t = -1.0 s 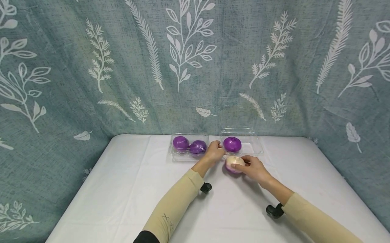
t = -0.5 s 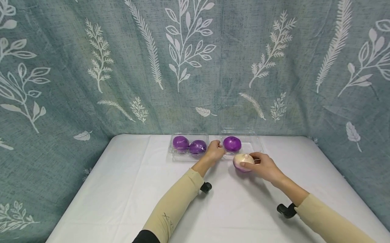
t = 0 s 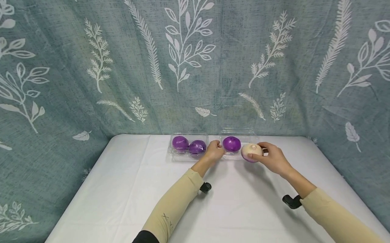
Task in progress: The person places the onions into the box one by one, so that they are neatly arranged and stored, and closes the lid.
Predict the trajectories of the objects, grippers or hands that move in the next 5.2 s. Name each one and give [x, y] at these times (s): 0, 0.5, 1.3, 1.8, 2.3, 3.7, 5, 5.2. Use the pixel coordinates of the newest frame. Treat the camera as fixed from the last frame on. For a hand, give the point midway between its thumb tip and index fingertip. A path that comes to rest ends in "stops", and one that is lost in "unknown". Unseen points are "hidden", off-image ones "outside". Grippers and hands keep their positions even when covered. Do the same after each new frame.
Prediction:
pale cream and purple onion: [252, 153] [253, 146] [250, 143] [248, 145] stops
right hand: [254, 149] [256, 143] [252, 141] [250, 143] [257, 123] [268, 126] [265, 146] [265, 147]

